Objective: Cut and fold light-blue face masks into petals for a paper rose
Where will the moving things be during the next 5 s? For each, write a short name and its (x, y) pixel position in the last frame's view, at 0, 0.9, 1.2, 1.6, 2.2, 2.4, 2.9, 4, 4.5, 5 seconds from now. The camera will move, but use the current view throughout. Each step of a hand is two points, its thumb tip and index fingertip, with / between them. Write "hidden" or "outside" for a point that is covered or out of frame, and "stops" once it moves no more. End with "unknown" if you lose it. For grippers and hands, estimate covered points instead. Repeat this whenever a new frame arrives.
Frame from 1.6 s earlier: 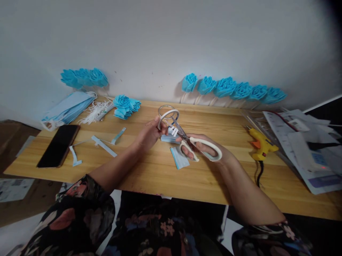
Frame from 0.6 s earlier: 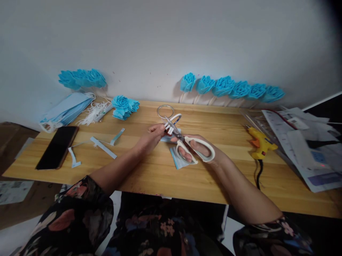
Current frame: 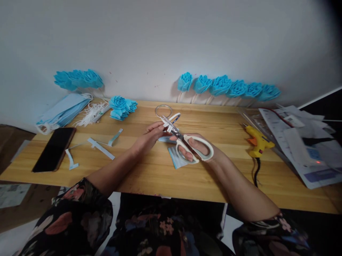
thin white tape roll: (172, 120) (164, 119) (164, 120) (170, 123) (170, 119) (169, 118) (165, 120) (162, 120) (165, 122) (166, 122)
left hand: (166, 126)/(170, 128) (156, 113)/(159, 126) (156, 113)/(161, 128) (161, 122)/(165, 130) (162, 124)/(167, 130) (164, 124)/(168, 129) (165, 124)/(169, 124) (155, 111)/(159, 129) (158, 114)/(161, 129) (158, 121)/(161, 134)
right hand: (189, 139)/(172, 142) (195, 140)/(173, 141) (192, 143)/(171, 144) (190, 142)/(172, 144) (187, 140)/(172, 142) (187, 139)/(172, 141) (184, 148)/(170, 147) (197, 142)/(174, 144) (190, 142)/(171, 146) (191, 141)/(172, 146)

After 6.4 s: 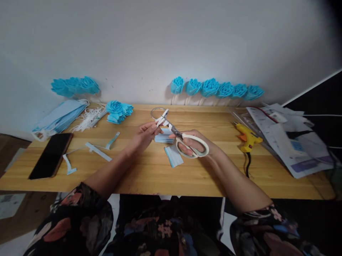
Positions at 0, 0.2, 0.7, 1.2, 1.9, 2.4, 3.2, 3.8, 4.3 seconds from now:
white-handled scissors: (181, 137) (181, 136) (212, 107) (244, 139) (211, 145) (212, 144) (200, 145) (204, 144) (204, 144)
thin white tape roll: (162, 118) (162, 118) (162, 117) (196, 118) (192, 120) stops
cut piece of light-blue face mask: (174, 156) (174, 156) (174, 156) (174, 156) (174, 156) (174, 156) (174, 156) (173, 155) (172, 147)
left hand: (158, 125)/(157, 133) (159, 126)/(158, 133) (163, 124)/(162, 130) (200, 125)/(202, 123) (206, 163)/(208, 157) (184, 143)/(188, 141) (154, 122)/(158, 124) (157, 127)/(161, 130) (170, 145)/(172, 133)
right hand: (183, 140)/(170, 140) (174, 145)/(167, 141) (215, 109)/(208, 101) (247, 140)/(234, 139) (218, 148)/(209, 142) (221, 145)/(214, 145) (194, 137)/(190, 139) (175, 149)/(177, 150) (172, 143)/(168, 141)

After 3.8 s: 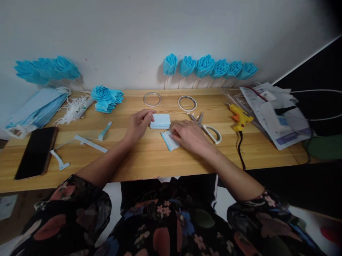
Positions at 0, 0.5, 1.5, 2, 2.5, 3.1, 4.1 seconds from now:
cut piece of light-blue face mask: (170, 140) (169, 131) (160, 115) (160, 116) (159, 117) (162, 119) (160, 116)
left hand: (152, 112)/(156, 115) (167, 130)/(168, 118) (162, 119)/(161, 118) (162, 121)/(161, 117) (163, 124)/(162, 111) (162, 125)/(161, 106) (160, 118)/(159, 127)
right hand: (172, 134)/(174, 135) (168, 127)/(165, 126) (170, 119)/(170, 118) (170, 117)/(171, 118) (169, 118)/(170, 117) (166, 125)/(163, 107) (169, 117)/(165, 105)

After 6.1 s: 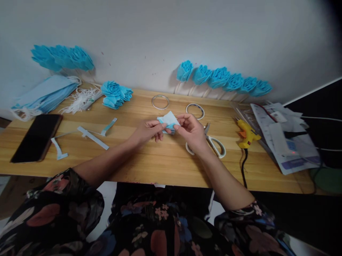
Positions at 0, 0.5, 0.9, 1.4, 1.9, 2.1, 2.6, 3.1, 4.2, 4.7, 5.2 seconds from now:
cut piece of light-blue face mask: (170, 121) (170, 121) (172, 123) (173, 125) (172, 125) (172, 125) (172, 124) (171, 130) (168, 121) stops
left hand: (171, 125)/(166, 134) (170, 128)/(168, 134) (170, 130)/(167, 135) (171, 126)/(167, 132) (170, 128)/(164, 134) (170, 128)/(164, 134) (170, 127)/(163, 134) (169, 124)/(163, 136) (169, 123)/(171, 126) (168, 123)/(168, 126) (169, 125)/(170, 130)
right hand: (173, 126)/(175, 119) (173, 126)/(173, 113) (172, 127)/(171, 114) (168, 131)/(169, 118) (169, 131)/(168, 118) (172, 126)/(169, 117) (173, 125)/(169, 117) (173, 127)/(172, 127) (170, 131)/(164, 130) (174, 126)/(172, 127) (174, 125)/(175, 126)

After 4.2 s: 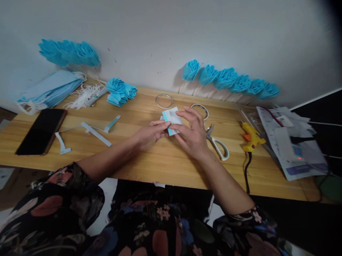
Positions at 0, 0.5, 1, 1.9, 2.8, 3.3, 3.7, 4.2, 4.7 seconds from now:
cut piece of light-blue face mask: (172, 120) (171, 115) (172, 118) (176, 123) (174, 133) (172, 132) (171, 133) (171, 131) (173, 131)
left hand: (173, 123)/(175, 125) (172, 122)/(172, 126) (173, 124)/(173, 130) (174, 129)/(169, 133) (172, 129)/(168, 137) (173, 126)/(167, 135) (174, 125)/(170, 133) (172, 125)/(167, 133) (172, 127)/(170, 132)
right hand: (173, 131)/(168, 130) (177, 126)/(176, 126) (178, 125)/(179, 126) (174, 129)/(174, 114) (177, 127)/(175, 125) (177, 130)/(173, 129) (175, 131)/(171, 130) (174, 127)/(175, 132) (172, 131)/(175, 135)

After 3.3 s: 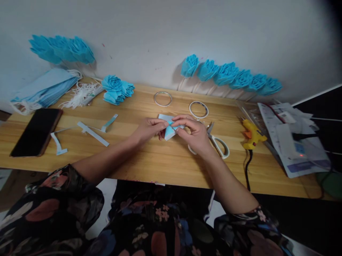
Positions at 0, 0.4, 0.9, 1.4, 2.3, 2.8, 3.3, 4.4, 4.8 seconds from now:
cut piece of light-blue face mask: (171, 131) (169, 132) (170, 130) (172, 129) (175, 125) (173, 124) (171, 123) stops
right hand: (176, 129)/(171, 128) (174, 129)/(169, 129) (173, 126)/(174, 131) (170, 130)/(174, 133) (175, 126)/(180, 131) (175, 124)/(175, 125) stops

